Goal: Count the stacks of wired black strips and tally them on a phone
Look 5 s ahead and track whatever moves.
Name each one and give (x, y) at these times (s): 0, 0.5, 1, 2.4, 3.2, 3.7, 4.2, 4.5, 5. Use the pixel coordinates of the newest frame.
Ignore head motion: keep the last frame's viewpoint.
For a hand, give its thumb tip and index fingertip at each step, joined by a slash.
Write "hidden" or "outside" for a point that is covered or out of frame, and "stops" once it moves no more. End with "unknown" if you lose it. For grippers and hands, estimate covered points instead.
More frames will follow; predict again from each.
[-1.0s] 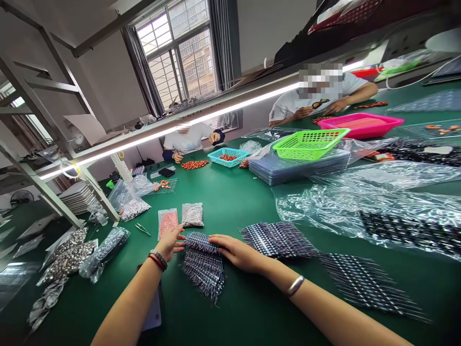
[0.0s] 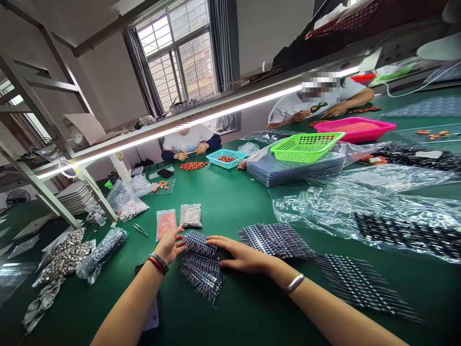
smartphone: (151, 308) (151, 308) (151, 308) (151, 308) (165, 320) (196, 318) (193, 320) stops
small stack of wired black strips: (200, 243) (199, 246) (200, 247) (125, 263) stops
left hand: (181, 227)/(184, 231) (182, 230)/(184, 233) (181, 225)/(184, 229) (120, 253)/(122, 251) (146, 324)/(164, 305) (182, 328)/(189, 296) (179, 329)/(188, 300) (177, 330)/(188, 303) (175, 331)/(182, 295)
right hand: (222, 264)/(205, 243) (216, 255)/(205, 243) (220, 267)/(205, 242) (151, 268)/(141, 255) outside/(171, 307) unknown

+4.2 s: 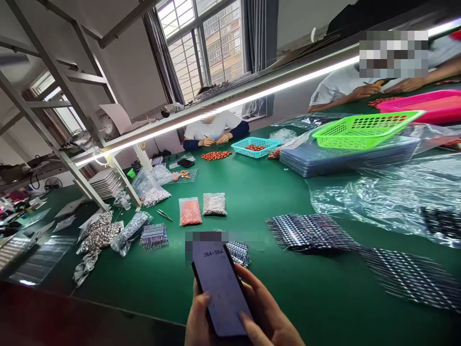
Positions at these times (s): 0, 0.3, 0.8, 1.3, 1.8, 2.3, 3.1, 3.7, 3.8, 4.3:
left hand: (210, 290)/(216, 270) (207, 290)/(216, 273) (207, 290)/(209, 266) (207, 289)/(213, 269) (209, 293)/(213, 269) (217, 304)/(216, 278) (218, 304)/(213, 275) (211, 298)/(205, 267) (211, 299)/(208, 269) (211, 301)/(210, 269)
right hand: (245, 305)/(236, 267) (241, 306)/(234, 267) (244, 325)/(232, 265) (242, 318)/(232, 265) (240, 291)/(234, 262) (226, 287)/(232, 256) (227, 285)/(233, 257) (240, 313)/(225, 258) stops

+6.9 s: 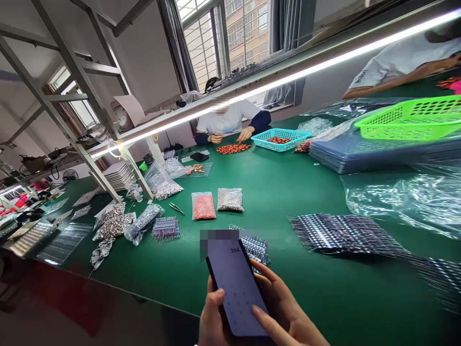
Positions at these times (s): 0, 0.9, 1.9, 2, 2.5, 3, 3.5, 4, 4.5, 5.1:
smartphone: (238, 286) (237, 284) (235, 281) (235, 281) (236, 281) (236, 283) (231, 282) (196, 280) (193, 285) (193, 285)
left hand: (221, 288)/(230, 270) (223, 285)/(231, 271) (227, 295)/(228, 271) (229, 300)/(229, 271) (235, 316)/(225, 268) (235, 315)/(227, 269) (228, 306)/(223, 267) (193, 286)/(186, 270) (190, 292)/(184, 275) (190, 294)/(183, 276)
right hand: (258, 295)/(251, 262) (251, 297)/(251, 260) (256, 296)/(249, 259) (253, 299)/(249, 259) (246, 302)/(250, 261) (252, 306)/(251, 262) (257, 294)/(248, 257) (252, 242)/(223, 230) (227, 235)/(230, 240) (239, 238)/(234, 233)

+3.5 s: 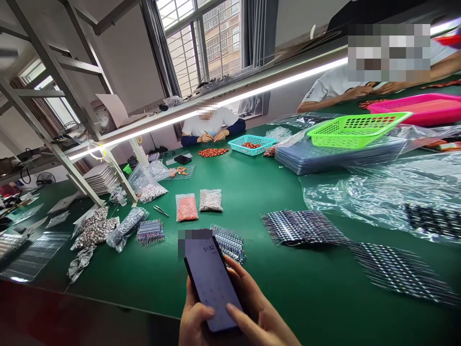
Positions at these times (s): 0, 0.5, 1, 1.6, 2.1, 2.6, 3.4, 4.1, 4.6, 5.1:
smartphone: (212, 283) (180, 284) (177, 289) (177, 290) (179, 290) (180, 291) (173, 293) (163, 293) (155, 293) (203, 285)
single wired black strip: hidden hidden hidden (234, 251) (238, 252) (244, 256) (237, 247) (152, 233) (139, 238) hidden
left hand: (209, 308)/(204, 269) (177, 291)/(170, 274) (174, 297)/(168, 280) (174, 299)/(168, 281) (175, 299)/(169, 282) (175, 301)/(169, 282) (170, 303)/(164, 287) unknown
right hand: (235, 292)/(227, 257) (231, 241)/(205, 231) (208, 236)/(211, 241) (220, 239)/(215, 234) (233, 246)/(216, 237) (241, 252)/(225, 242) (238, 239)/(229, 228) (151, 224)/(152, 223) (157, 257)/(159, 245) (212, 294)/(214, 262)

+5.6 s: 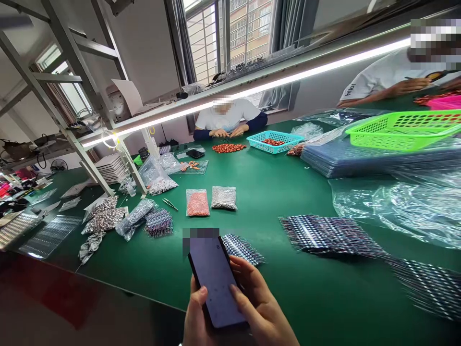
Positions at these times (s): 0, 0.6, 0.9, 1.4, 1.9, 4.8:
right hand: (236, 282)/(229, 258) (221, 300)/(228, 259) (228, 296)/(227, 258) (226, 299)/(225, 258) (224, 298)/(222, 252) (152, 226)/(156, 212)

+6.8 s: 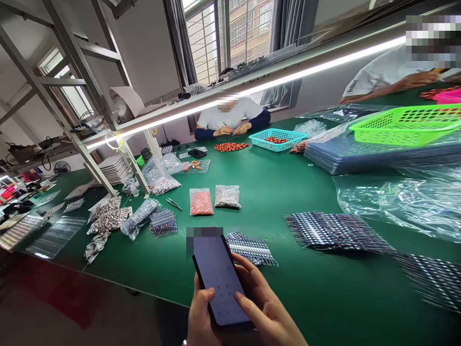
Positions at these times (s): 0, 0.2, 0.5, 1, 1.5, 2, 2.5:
left hand: (211, 287)/(213, 267) (212, 292)/(212, 267) (212, 294)/(212, 266) (222, 305)/(212, 268) (219, 308)/(213, 270) stops
right hand: (237, 285)/(233, 256) (241, 280)/(232, 255) (233, 284)/(228, 255) (237, 296)/(230, 255) (239, 304)/(230, 254) (239, 297)/(230, 253) (237, 297)/(230, 253)

